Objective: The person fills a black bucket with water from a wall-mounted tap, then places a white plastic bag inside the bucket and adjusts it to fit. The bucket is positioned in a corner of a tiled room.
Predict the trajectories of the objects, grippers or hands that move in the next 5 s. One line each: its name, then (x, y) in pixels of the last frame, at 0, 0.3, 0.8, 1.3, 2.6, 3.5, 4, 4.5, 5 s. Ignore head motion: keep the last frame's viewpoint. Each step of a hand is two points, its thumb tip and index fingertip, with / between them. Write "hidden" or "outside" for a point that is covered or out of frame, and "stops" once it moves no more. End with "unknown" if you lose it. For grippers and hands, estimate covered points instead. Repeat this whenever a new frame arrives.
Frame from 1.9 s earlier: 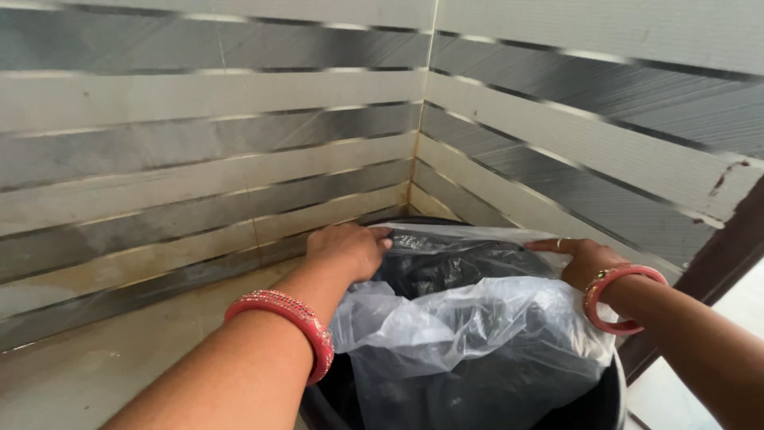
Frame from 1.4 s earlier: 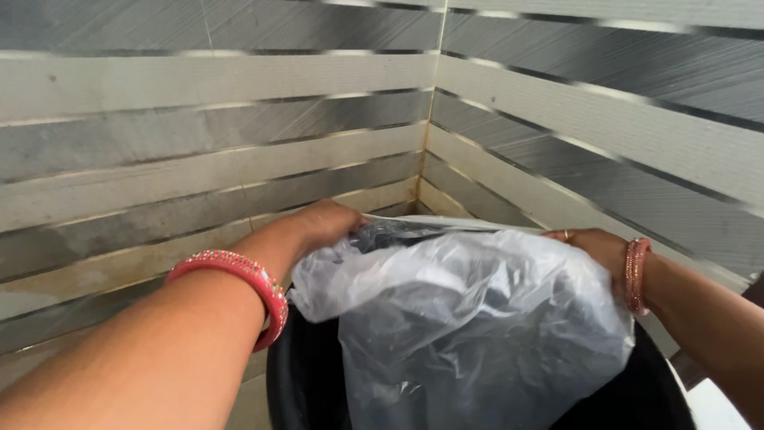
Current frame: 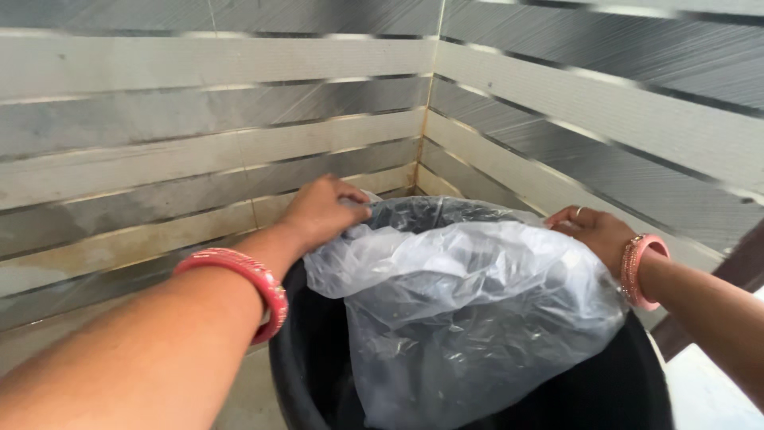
translucent white plastic bag: (466, 305) (464, 311) (431, 316) (445, 282) (463, 221) (453, 267) (460, 264) (456, 255) (477, 314)
left hand: (358, 214)/(358, 207) (357, 230)/(362, 208) (359, 290)/(366, 269) (355, 183)/(361, 166) (393, 218)/(404, 184) (385, 135)/(379, 143) (399, 149)/(407, 140) (396, 187)/(398, 115) (389, 262)/(414, 188)
right hand: (554, 234)/(549, 233) (569, 260)/(558, 246) (492, 306)/(481, 276) (524, 229)/(524, 193) (540, 127)/(516, 89) (572, 215)/(586, 198) (601, 232)/(604, 217) (559, 270)/(592, 196) (622, 337)/(592, 309)

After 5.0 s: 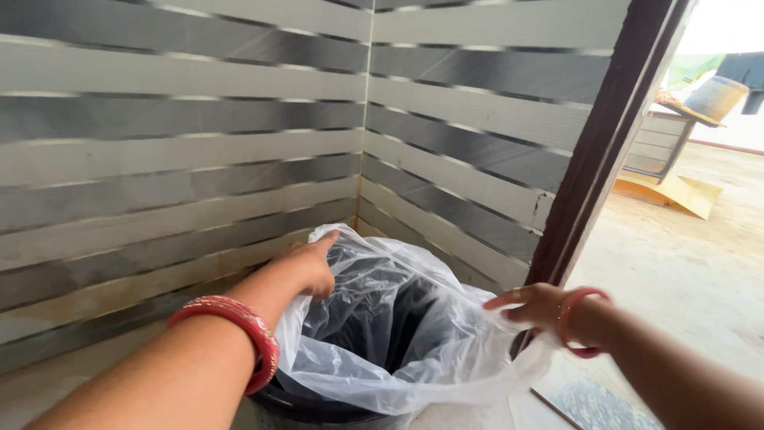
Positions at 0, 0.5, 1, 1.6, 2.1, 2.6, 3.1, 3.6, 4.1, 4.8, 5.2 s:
translucent white plastic bag: (400, 325) (364, 326) (360, 337) (347, 341) (382, 341) (388, 327) (358, 327) (350, 354) (350, 355) (340, 333) (346, 329)
left hand: (319, 296)/(332, 229) (300, 292)/(299, 230) (273, 294)/(275, 239) (222, 341)/(235, 299) (316, 268)/(328, 256) (333, 339)/(343, 328) (321, 355)/(328, 272) (335, 404)/(332, 339) outside/(320, 417) (361, 414)/(358, 348) (386, 368)/(366, 339)
right hand: (507, 317)/(486, 301) (459, 323)/(457, 308) (440, 291)/(453, 280) (430, 302)/(429, 277) (371, 302)/(354, 299) (391, 340)/(357, 274) (390, 376)/(346, 311) outside/(352, 372) (421, 422)/(395, 359) (393, 357)/(388, 343) (409, 340)/(404, 312)

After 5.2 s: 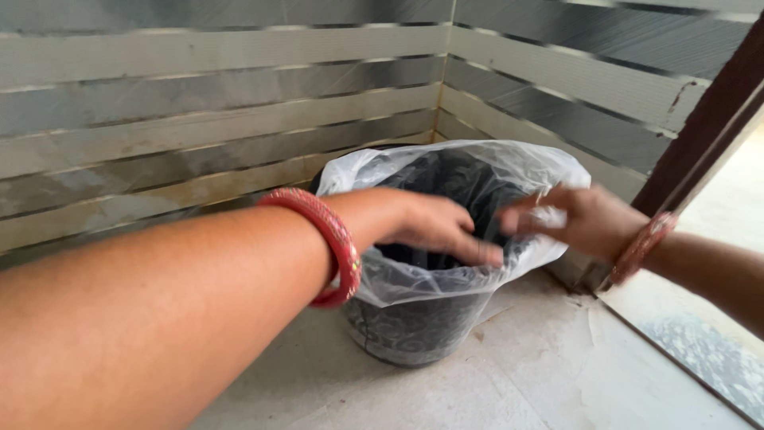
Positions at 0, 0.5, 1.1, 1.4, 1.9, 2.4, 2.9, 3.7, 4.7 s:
translucent white plastic bag: (444, 221) (387, 212) (433, 247) (446, 257) (464, 269) (470, 247) (470, 242) (480, 209) (510, 212)
left hand: (483, 262)/(462, 236) (508, 296)/(506, 205) (444, 208)/(446, 182) (456, 171)/(464, 136) (465, 199)/(475, 166) (438, 145)/(433, 121) (432, 134)/(427, 140) (380, 117)/(374, 121) (394, 156)/(390, 174)
right hand: (512, 241)/(508, 215) (511, 213)/(516, 216) (505, 206)/(505, 186) (514, 176)/(526, 163) (533, 182)/(538, 183) (442, 157)/(440, 148) (443, 133)/(440, 133) (464, 113)/(464, 128) (510, 111)/(511, 114)

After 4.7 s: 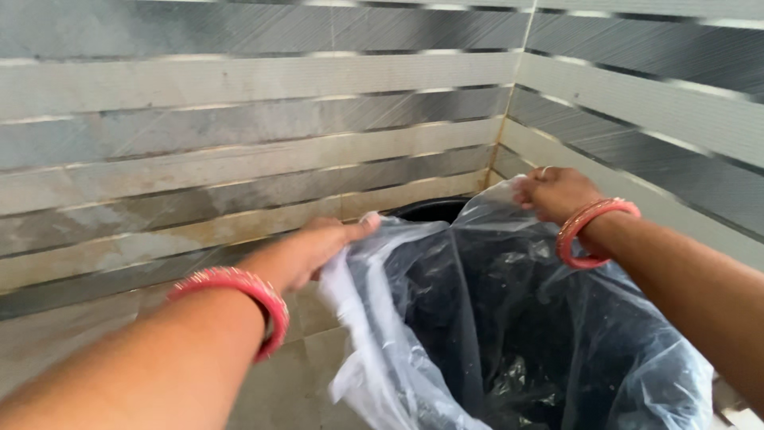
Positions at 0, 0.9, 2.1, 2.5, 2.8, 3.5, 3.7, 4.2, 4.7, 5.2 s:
translucent white plastic bag: (507, 322) (473, 324) (488, 305) (480, 303) (494, 311) (488, 317) (478, 315) (490, 321) (482, 321) (470, 316)
left hand: (366, 226)/(359, 244) (331, 247)/(337, 257) (346, 315)/(343, 313) (357, 236)/(350, 226) (350, 217)/(338, 233) (374, 193)/(362, 190) (360, 190)/(346, 186) (365, 206)/(357, 209) (349, 194)/(351, 193) (438, 258)/(400, 196)
right hand: (521, 185)/(521, 187) (498, 206)/(507, 207) (417, 324)/(401, 314) (434, 244)/(433, 238) (566, 218)/(563, 194) (585, 239)/(584, 241) (569, 251)/(566, 243) (569, 241)/(562, 239) (515, 192)/(516, 192) (470, 208)/(485, 205)

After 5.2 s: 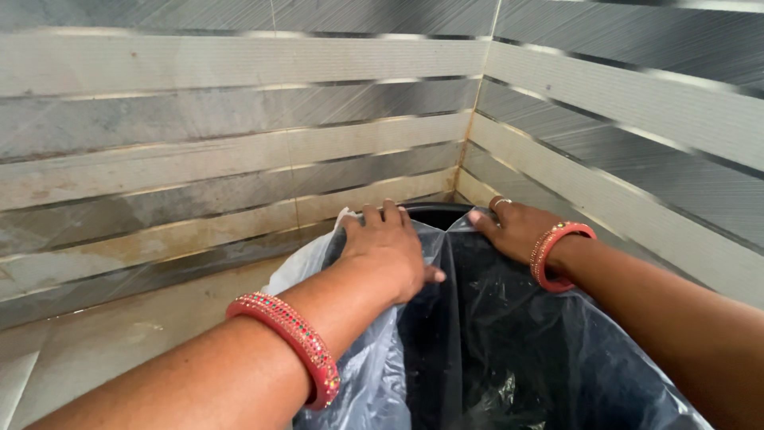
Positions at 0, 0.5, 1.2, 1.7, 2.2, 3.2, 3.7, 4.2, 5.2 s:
translucent white plastic bag: (472, 332) (473, 339) (484, 337) (483, 334) (506, 328) (510, 361) (457, 385) (439, 383) (503, 381)
black plastic bucket: (477, 334) (477, 334) (477, 334) (477, 334) (477, 334) (477, 334) (477, 334) (477, 334) outside
left hand: (439, 266)/(403, 198) (401, 272)/(385, 210) (386, 339)/(396, 301) (372, 308)/(371, 293) (403, 264)/(439, 210) (390, 242)/(378, 218) (385, 272)/(359, 225) outside/(406, 327) (348, 328)/(379, 253)
right hand: (478, 216)/(494, 214) (467, 253)/(502, 215) (431, 342)/(418, 314) (477, 322)/(453, 285) (471, 241)/(466, 237) (556, 259)/(576, 228) (583, 335)/(605, 282) outside/(486, 384) outside

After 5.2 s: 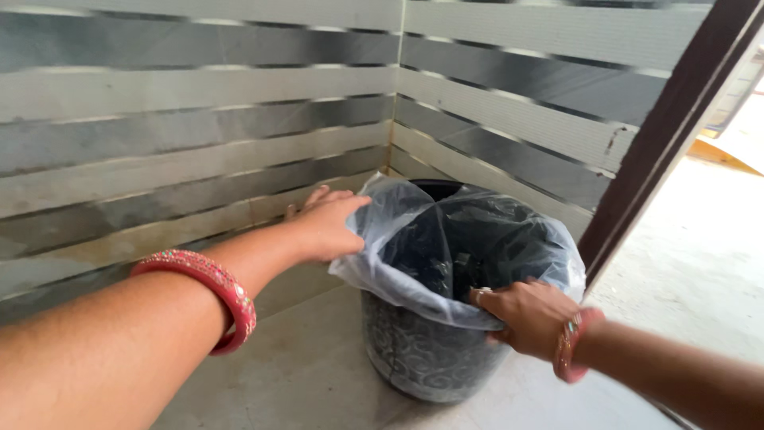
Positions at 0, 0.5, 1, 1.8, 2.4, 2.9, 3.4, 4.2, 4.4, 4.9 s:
translucent white plastic bag: (460, 251) (462, 261) (430, 234) (426, 286) (424, 271) (422, 261) (427, 250) (391, 251) (382, 249) (418, 258)
black plastic bucket: (451, 289) (456, 290) (431, 269) (433, 301) (431, 288) (434, 283) (443, 283) stops
left hand: (354, 246)/(364, 198) (381, 232)/(368, 234) (337, 225)/(330, 220) (351, 218)/(314, 195) (343, 225)/(311, 219) (368, 225)/(350, 181) (433, 309)/(431, 277) (509, 284)/(497, 243) (518, 297)/(507, 266) (556, 309)/(547, 275)
right hand: (480, 347)/(466, 295) (565, 295)/(566, 277) (531, 241)/(534, 246) (528, 255)/(537, 249) (542, 238)/(548, 244) (529, 275)/(522, 250) (532, 252)/(509, 236) (532, 243)/(533, 260) (514, 250)/(510, 252) (545, 262)/(542, 277)

